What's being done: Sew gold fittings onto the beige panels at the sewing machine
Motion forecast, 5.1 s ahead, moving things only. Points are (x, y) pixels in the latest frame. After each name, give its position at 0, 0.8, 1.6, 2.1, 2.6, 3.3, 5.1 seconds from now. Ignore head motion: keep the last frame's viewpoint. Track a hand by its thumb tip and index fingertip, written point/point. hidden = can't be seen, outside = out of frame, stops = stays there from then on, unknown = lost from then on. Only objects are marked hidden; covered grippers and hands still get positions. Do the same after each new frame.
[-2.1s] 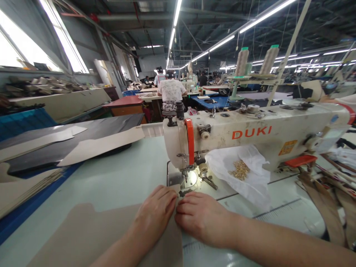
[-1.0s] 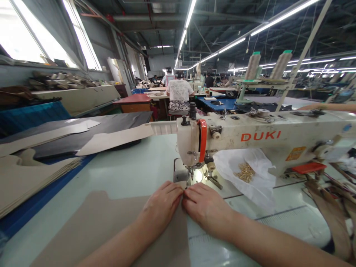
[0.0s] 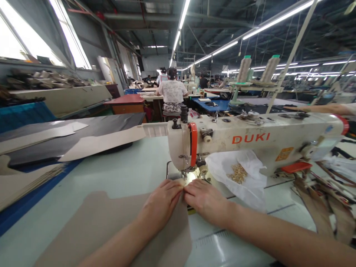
beige fabric panel: (122, 234) (137, 210) (132, 225) (133, 221) (141, 209) (137, 214) (95, 144)
left hand: (182, 191)/(187, 192) (184, 181)/(189, 182) (183, 185)/(187, 184) (184, 187)/(187, 187) (184, 185)/(188, 184) (183, 184)/(187, 182) (121, 148)/(114, 143)
right hand: (186, 203)/(186, 202) (190, 192)/(188, 192) (187, 203)/(187, 201) (187, 202)/(187, 200) (187, 200)/(187, 198) (187, 199)/(187, 198) unknown

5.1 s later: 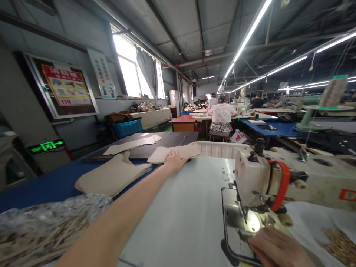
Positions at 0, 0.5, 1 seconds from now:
beige fabric panel: (111, 175) (119, 181) (129, 189)

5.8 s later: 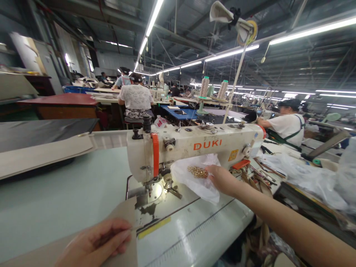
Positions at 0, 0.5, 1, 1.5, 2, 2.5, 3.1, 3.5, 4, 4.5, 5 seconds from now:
small gold ring fitting: hidden hidden (201, 169) (177, 203) (138, 224) (131, 222) (130, 223) (130, 226) (122, 226) (123, 224) (119, 231)
small beige fabric loop: hidden hidden hidden hidden (130, 224) (130, 222) (129, 224) (127, 228) (121, 227) (119, 231) (122, 229)
right hand: (210, 177)/(204, 174) (207, 175)/(205, 178) (200, 173)/(197, 170) (180, 206)/(180, 197) (137, 222)/(144, 217) (134, 221)/(136, 214) (128, 226)/(134, 221) (128, 223)/(132, 223) (125, 223)/(129, 222) (122, 227)/(129, 223) (124, 234)/(126, 236)

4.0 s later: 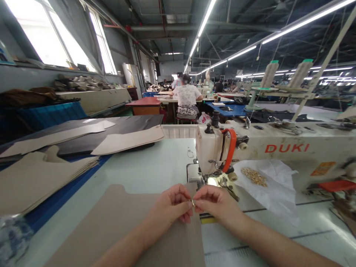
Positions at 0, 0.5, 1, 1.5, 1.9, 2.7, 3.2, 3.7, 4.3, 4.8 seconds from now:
beige fabric panel: (133, 228) (133, 228) (133, 228) (133, 228) (133, 228) (133, 228) (131, 235) (131, 245) (132, 248) (136, 243)
small beige fabric loop: (191, 202) (190, 205) (191, 204) (194, 198) (193, 203) (195, 200) (198, 200) (197, 201) (201, 199) (200, 199)
left hand: (195, 201)/(189, 200) (197, 204)/(192, 204) (186, 207)/(187, 208) (193, 204)/(188, 203) (192, 204)/(187, 203) (193, 203)/(186, 203) (187, 202)/(191, 189) (190, 214)/(194, 194) (195, 202)/(198, 210) (194, 201)/(198, 208)
right hand: (196, 202)/(196, 201) (193, 204)/(195, 202) (193, 209)/(195, 211) (198, 202)/(198, 206) (197, 204)/(197, 203) (200, 204)/(199, 208) (203, 204)/(203, 204) (197, 204)/(202, 205) (200, 201)/(203, 206) (207, 205)/(206, 210)

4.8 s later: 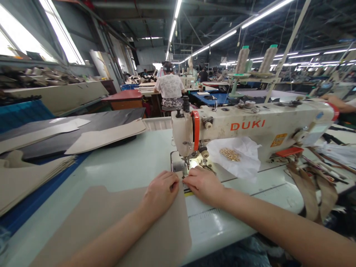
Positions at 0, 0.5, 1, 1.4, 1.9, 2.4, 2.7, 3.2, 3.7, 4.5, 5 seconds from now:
beige fabric panel: (121, 225) (121, 225) (121, 225) (123, 218) (124, 215) (125, 215) (125, 214) (125, 215) (125, 215) (122, 221) (121, 223)
right hand: (187, 183)/(187, 187) (186, 184)/(189, 188) (194, 210)/(192, 207) (181, 200)/(184, 200) (181, 203)/(183, 203) (181, 203)/(183, 203) (181, 203)/(183, 203) (182, 197)/(181, 197) (181, 196)/(182, 197) (181, 193)/(181, 192) (181, 195)/(182, 193)

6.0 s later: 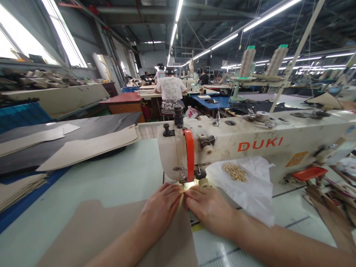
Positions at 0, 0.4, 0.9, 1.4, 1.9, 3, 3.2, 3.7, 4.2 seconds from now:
beige fabric panel: (123, 238) (123, 235) (125, 230) (118, 244) (118, 241) (122, 241) (117, 243) outside outside
left hand: (182, 194)/(187, 196) (183, 193)/(186, 195) (183, 191)/(186, 193) (180, 195)/(186, 193) (181, 197)/(185, 194) (182, 192)/(184, 191) (179, 196)/(183, 194) outside/(145, 227) outside
right hand: (188, 208)/(187, 208) (189, 205)/(188, 207) (189, 202)/(188, 205) (185, 212)/(186, 212) (186, 215)/(188, 214) (186, 210)/(186, 209) (184, 215)/(184, 213) (185, 228)/(187, 229) (184, 224)/(183, 231)

